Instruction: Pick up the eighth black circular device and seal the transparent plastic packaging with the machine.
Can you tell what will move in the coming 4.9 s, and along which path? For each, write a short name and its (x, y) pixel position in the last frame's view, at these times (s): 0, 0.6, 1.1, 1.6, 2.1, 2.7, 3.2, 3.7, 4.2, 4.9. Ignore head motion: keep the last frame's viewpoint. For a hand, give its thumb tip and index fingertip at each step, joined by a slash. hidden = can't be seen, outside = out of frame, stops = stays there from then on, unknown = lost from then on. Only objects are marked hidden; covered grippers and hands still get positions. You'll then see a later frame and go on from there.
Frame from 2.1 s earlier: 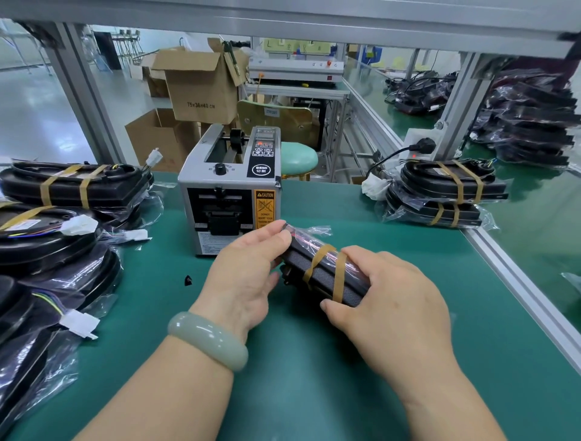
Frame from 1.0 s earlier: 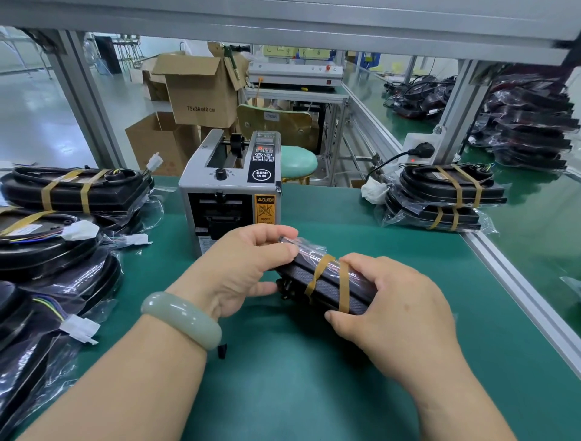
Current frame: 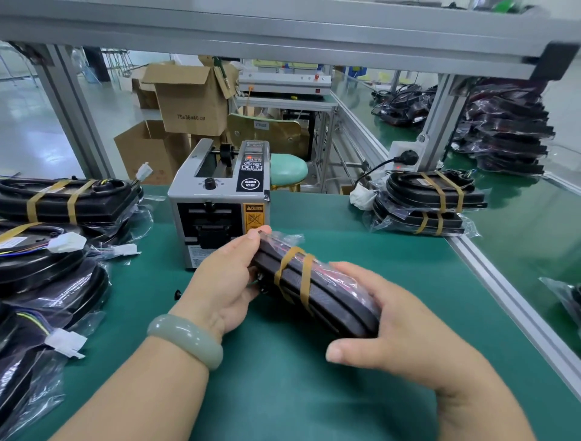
black and red lamp unit in clear plastic with rubber bands: (316, 286) (309, 286) (305, 286) (298, 280) (295, 281) (304, 284) (298, 280) (303, 281) stops
small piece of black tape: hidden hidden hidden hidden hidden (292, 261) (300, 277) (313, 283) (318, 283) (320, 284)
left hand: (258, 229)/(278, 227) (206, 225)/(208, 228) (209, 218)/(209, 222) (208, 225)/(211, 231) (207, 219)/(208, 221) (290, 250)/(300, 261) (288, 273)/(295, 291) (300, 273)/(308, 292) (307, 274)/(319, 293) (314, 277)/(325, 273)
right hand: (328, 366)/(317, 265) (318, 353)/(313, 280) (308, 361)/(309, 284) (324, 294)/(308, 278) (318, 297)/(305, 280) (335, 268)/(308, 261) (335, 263)/(307, 267) (338, 256)/(313, 263) (341, 257)/(312, 269) (341, 258)/(313, 270)

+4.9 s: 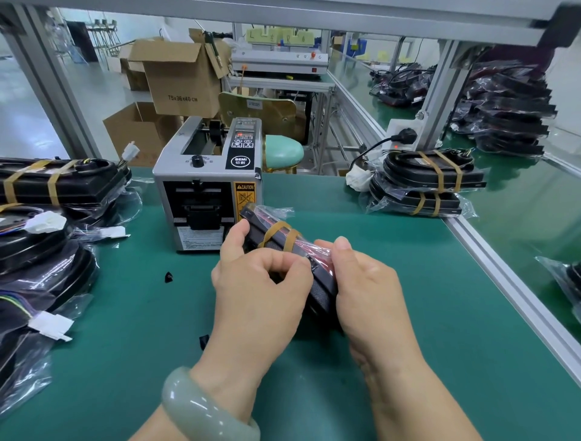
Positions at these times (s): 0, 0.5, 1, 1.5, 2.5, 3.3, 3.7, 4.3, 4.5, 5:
black and red lamp unit in clear plastic with rubber bands: (295, 259) (297, 256) (296, 256) (296, 257) (301, 257) (323, 274) (318, 243) (314, 261) (313, 262) (331, 246)
left hand: (306, 256)/(318, 252) (300, 255)/(312, 274) (300, 251)/(317, 253) (303, 259)/(310, 274) (339, 261)/(291, 239) (313, 276)/(347, 218) (309, 243)/(302, 183) (325, 256)/(322, 198) (324, 267)/(325, 209) (200, 210)/(204, 212)
right hand: (334, 237)/(306, 250) (338, 236)/(307, 249) (338, 237)/(307, 251) (336, 237)/(305, 253) (340, 237)/(310, 248) (351, 225)/(330, 245) (342, 289)/(342, 259) (331, 287)/(329, 224) (321, 296)/(386, 174) (330, 272)/(347, 217)

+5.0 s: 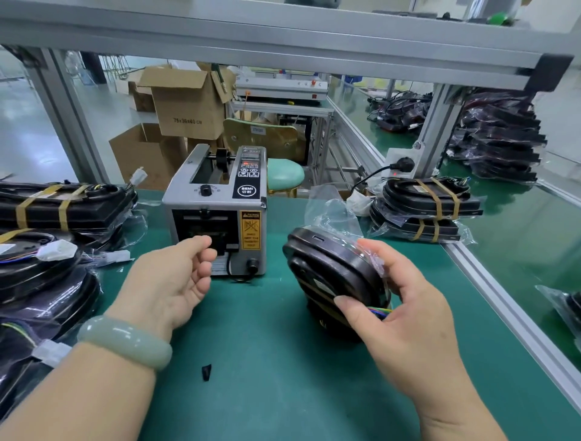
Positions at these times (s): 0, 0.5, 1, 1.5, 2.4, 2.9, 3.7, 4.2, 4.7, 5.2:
black and red lamp unit in clear plastic with rubber bands: (336, 277) (332, 279) (331, 281) (325, 283) (324, 284) (328, 283) (324, 287) (317, 283) (310, 281) (325, 303)
left hand: (207, 237)/(211, 239) (206, 225)/(209, 229) (201, 235)/(201, 240) (205, 223)/(206, 227) (290, 237)/(304, 251) (292, 235)/(305, 249) (291, 245)/(274, 241) (259, 232)/(282, 235) (257, 240)/(279, 246) (208, 236)/(208, 240)
right hand: (334, 302)/(352, 251) (328, 307)/(345, 252) (330, 311)/(337, 252) (326, 316)/(330, 254) (323, 315)/(328, 254) (326, 316)/(329, 256) (320, 317)/(323, 257) (320, 320)/(322, 261) (319, 332)/(329, 249) (327, 353)/(337, 301)

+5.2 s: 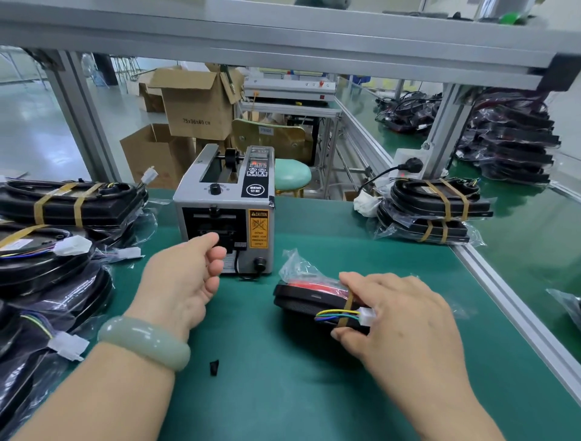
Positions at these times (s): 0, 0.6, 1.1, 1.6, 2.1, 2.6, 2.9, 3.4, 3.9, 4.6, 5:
small piece of black tape: hidden hidden hidden (234, 227) (303, 295) (313, 298) (315, 298) (314, 299) hidden hidden hidden
left hand: (217, 234)/(217, 238) (217, 228)/(219, 229) (212, 228)/(214, 228) (232, 232)/(233, 236) (301, 290)/(314, 292) (307, 291)/(319, 305) (307, 290)/(318, 307) (307, 290)/(319, 305) (305, 291)/(307, 293) (315, 286)/(303, 262) (320, 297)/(318, 273)
right hand: (333, 351)/(343, 300) (333, 349)/(345, 299) (332, 349)/(346, 300) (332, 350)/(344, 300) (326, 344)/(344, 299) (326, 339)/(344, 301) (326, 340)/(342, 301) (324, 342)/(341, 304) (322, 343)/(341, 305) (326, 341)/(342, 303) (317, 337)/(339, 265)

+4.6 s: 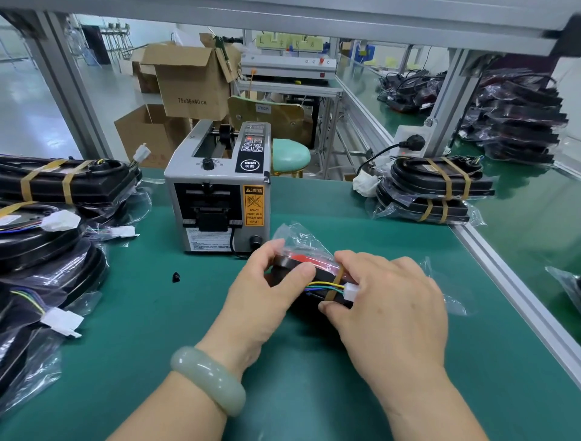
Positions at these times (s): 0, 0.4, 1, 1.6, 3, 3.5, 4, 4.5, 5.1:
black and red lamp unit in clear plastic with rubber bands: (327, 279) (330, 278) (360, 276) (366, 262) (349, 262) (333, 273) (330, 272) (329, 274) (326, 275)
left hand: (310, 262)/(299, 239) (316, 273)/(314, 249) (231, 222)/(253, 237) (209, 211)/(215, 210) (239, 232)/(236, 244) (340, 266)/(314, 285) (322, 259)/(317, 274) (322, 253)/(316, 281) (326, 253)/(310, 285)
right hand: (322, 317)/(338, 279) (313, 312)/(335, 240) (374, 304)/(380, 250) (358, 288)/(376, 240) (343, 289)/(360, 239) (324, 301)/(330, 242) (324, 301)/(328, 247) (315, 295)/(329, 247) (307, 294)/(325, 250)

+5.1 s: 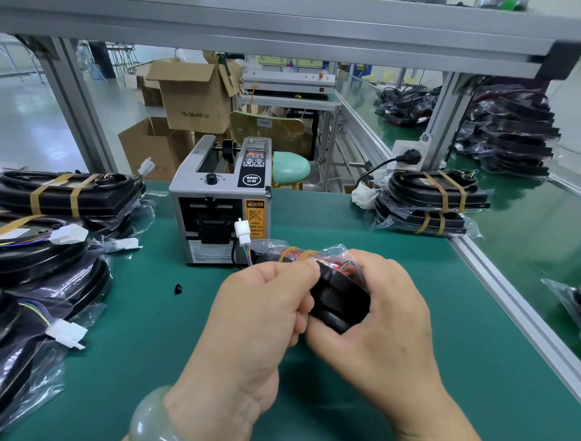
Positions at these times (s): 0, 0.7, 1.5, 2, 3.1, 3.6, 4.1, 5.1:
black and red lamp unit in clear plastic with rubber bands: (325, 287) (317, 285) (317, 280) (334, 278) (241, 246) (214, 229) (229, 217) (29, 71)
left hand: (325, 266)/(309, 298) (324, 252)/(309, 263) (335, 258)/(300, 226) (273, 255)/(274, 264) unknown
right hand: (307, 306)/(324, 263) (307, 302)/(326, 263) (303, 298)/(324, 263) (327, 305)/(346, 250) (338, 277)/(345, 284) (288, 310)/(285, 310) (367, 240)/(376, 232) (344, 241)/(336, 250)

